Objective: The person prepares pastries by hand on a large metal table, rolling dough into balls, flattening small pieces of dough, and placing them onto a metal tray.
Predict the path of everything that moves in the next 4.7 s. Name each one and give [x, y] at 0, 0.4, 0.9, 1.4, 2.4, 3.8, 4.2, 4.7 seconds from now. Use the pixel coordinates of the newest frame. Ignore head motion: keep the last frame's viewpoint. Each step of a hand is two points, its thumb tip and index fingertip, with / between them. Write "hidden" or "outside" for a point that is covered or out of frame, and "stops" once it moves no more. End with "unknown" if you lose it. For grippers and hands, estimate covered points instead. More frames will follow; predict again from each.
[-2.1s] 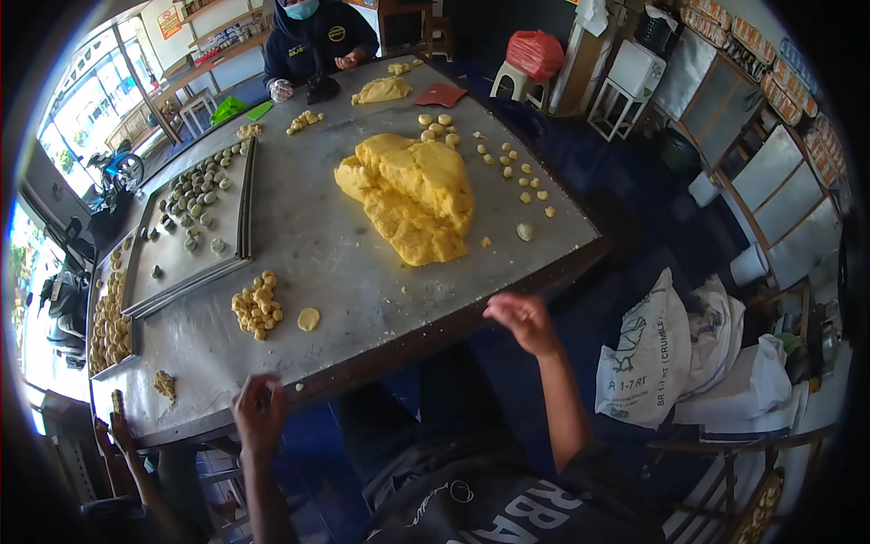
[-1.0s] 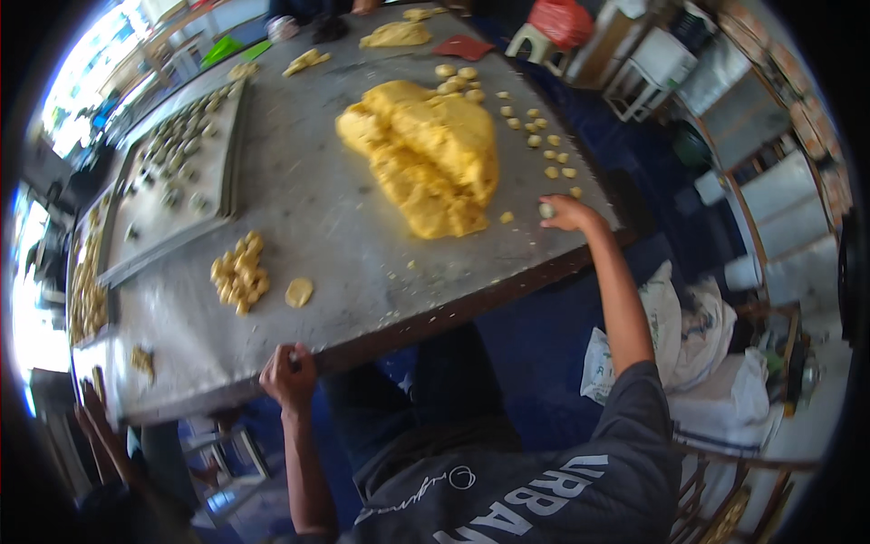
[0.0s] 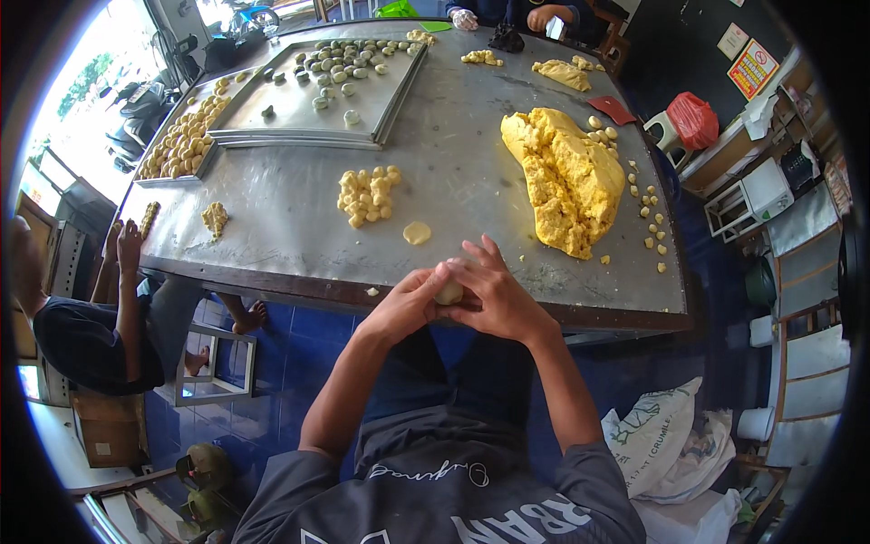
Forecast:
pale greenish filled dough ball: [450, 291] [462, 282] [472, 299] [468, 297] [488, 304] [456, 310] stops
left hand: [442, 264]/[473, 277] [463, 280]/[479, 274] [466, 292]/[483, 287] [471, 301]/[483, 291] [444, 287]/[492, 269] [410, 244]/[487, 229] [413, 251]/[489, 251] [424, 242]/[495, 233]
right hand: [447, 313]/[443, 269] [451, 305]/[454, 264] [462, 312]/[459, 274] [458, 315]/[455, 278] [464, 314]/[479, 276] [422, 264]/[469, 185] [440, 245]/[471, 185] [417, 279]/[451, 214]

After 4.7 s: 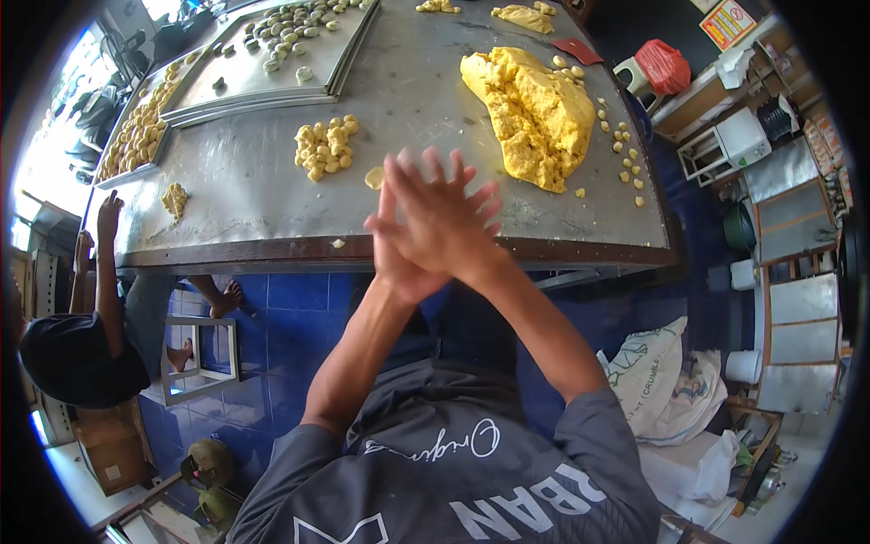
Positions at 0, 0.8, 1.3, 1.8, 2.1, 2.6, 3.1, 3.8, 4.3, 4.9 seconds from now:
pale greenish filled dough ball: [429, 251] [438, 256] [415, 260] [450, 242] [452, 243] [451, 243] [446, 255] [447, 251] [445, 264] [446, 261]
left hand: [382, 183]/[457, 166] [389, 195]/[471, 192] [365, 192]/[452, 188] [391, 192]/[471, 198] [454, 242]/[468, 239] [457, 251]/[469, 248] [454, 257]/[464, 260] [448, 260]/[463, 256] [444, 270]/[454, 265] [446, 258]/[460, 257]
right hand: [377, 221]/[407, 149] [415, 227]/[466, 128] [422, 296]/[413, 195] [437, 268]/[446, 222] [439, 271]/[440, 221] [436, 270]/[437, 215] [434, 284]/[429, 234] [434, 273]/[433, 229] [433, 292]/[422, 243] [431, 278]/[425, 230]

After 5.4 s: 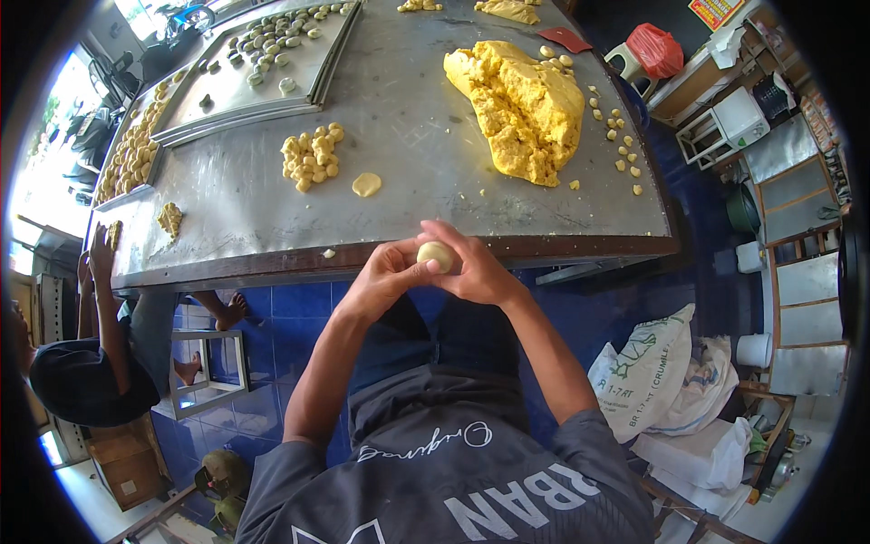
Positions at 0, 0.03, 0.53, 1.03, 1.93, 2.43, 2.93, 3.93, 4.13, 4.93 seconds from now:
pale greenish filled dough ball: [435, 257] [436, 256] [437, 249] [439, 246] [438, 258] [441, 262] [438, 251] [431, 251] [427, 250] [423, 239]
left hand: [436, 260]/[449, 246] [435, 260]/[449, 245] [433, 251]/[446, 244] [442, 258]/[444, 234] [440, 269]/[430, 228] [440, 268]/[428, 227] [426, 244]/[431, 222] [432, 259]/[442, 247] [431, 259]/[440, 247] [396, 228]/[431, 237]
right hand: [425, 273]/[423, 217] [425, 273]/[424, 217] [428, 275]/[426, 223] [428, 265]/[438, 216] [427, 276]/[423, 229] [428, 277]/[423, 246] [419, 270]/[433, 216] [420, 273]/[420, 230] [417, 274]/[418, 230] [412, 264]/[413, 218]

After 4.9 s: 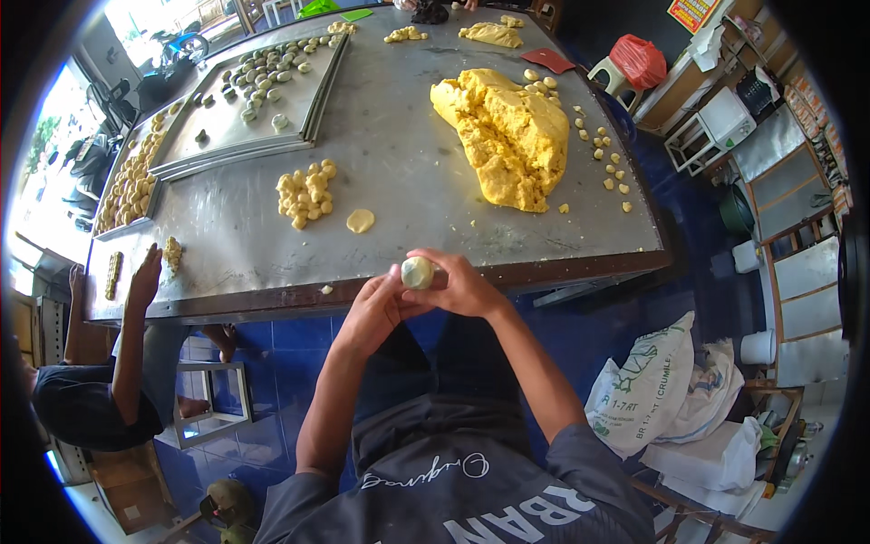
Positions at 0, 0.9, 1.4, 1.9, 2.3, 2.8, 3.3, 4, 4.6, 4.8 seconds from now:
pale greenish filled dough ball: [417, 273] [385, 262] [402, 254] [417, 235] [411, 236] [383, 236] hidden hidden [261, 132] [261, 130]
left hand: [391, 264]/[425, 271] [352, 221]/[417, 202] [355, 217]/[420, 190] [415, 229]/[434, 212] [405, 225]/[423, 211] [399, 245]/[402, 225] [300, 152]/[304, 141] [260, 118]/[256, 115] [262, 138]/[268, 118] [263, 139]/[264, 125]
right hand: [408, 298]/[406, 253] [374, 296]/[384, 219] [386, 276]/[408, 217] [415, 264]/[436, 192] [417, 261]/[445, 194] [429, 267]/[444, 215] [463, 257]/[478, 224] [468, 260]/[473, 244] [471, 263]/[471, 252] [472, 264]/[472, 253]

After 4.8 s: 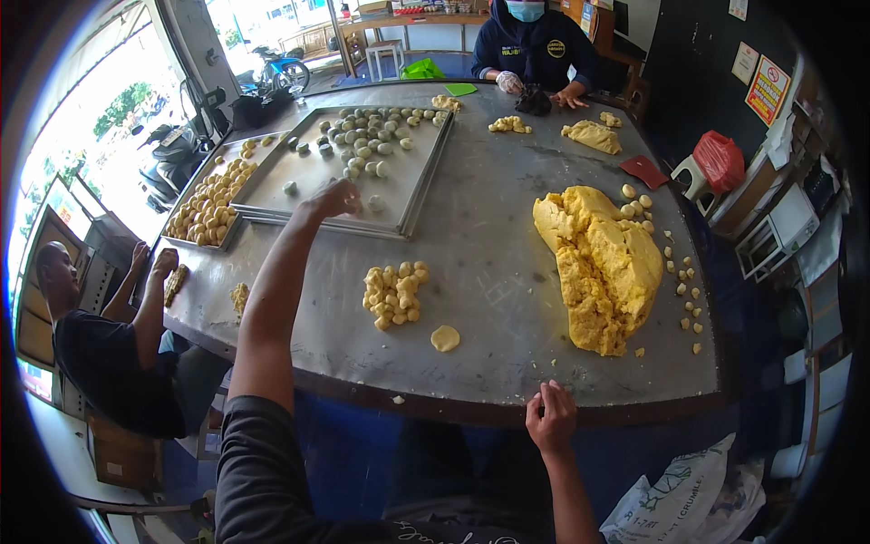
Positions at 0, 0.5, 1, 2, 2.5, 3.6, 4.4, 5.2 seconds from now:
small yellow dough piece: [685, 322] [685, 322] [685, 322] [699, 295] hidden [474, 320] stops
left hand: [349, 213]/[352, 197] [353, 261]/[366, 225] [359, 363]/[358, 333] [368, 364]/[372, 344] [365, 360]/[367, 342] [509, 274]/[495, 234] [505, 273]/[491, 228] [515, 280]/[506, 237]
right hand: [539, 396]/[541, 386] [532, 392]/[537, 381] [721, 356]/[724, 349] [693, 287]/[692, 282] [475, 316]/[475, 306] [573, 383]/[587, 369] stops

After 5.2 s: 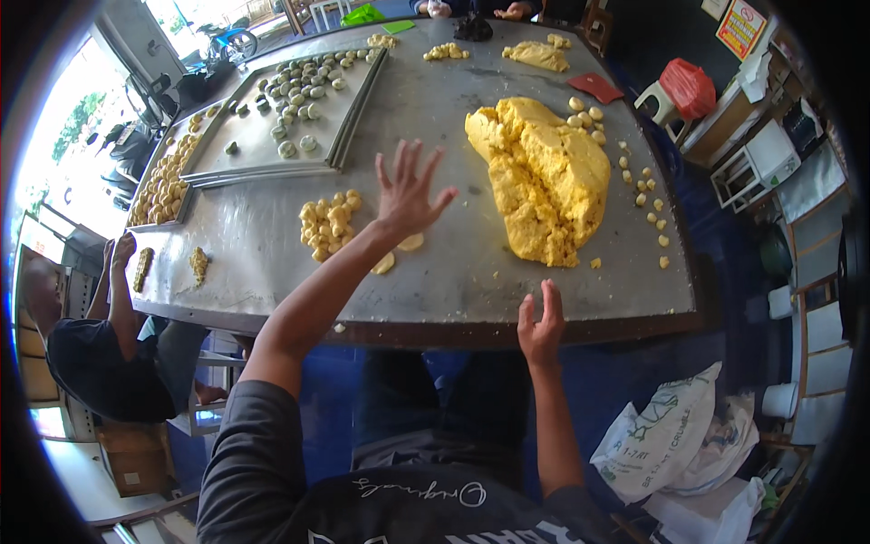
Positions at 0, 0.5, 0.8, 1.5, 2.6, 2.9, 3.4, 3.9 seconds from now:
left hand: [452, 196]/[438, 154] [446, 213]/[429, 171] [451, 200]/[430, 155] [449, 189]/[431, 146] [435, 196]/[418, 158] [452, 197]/[438, 156] [433, 188]/[415, 151] [436, 189]/[422, 150]

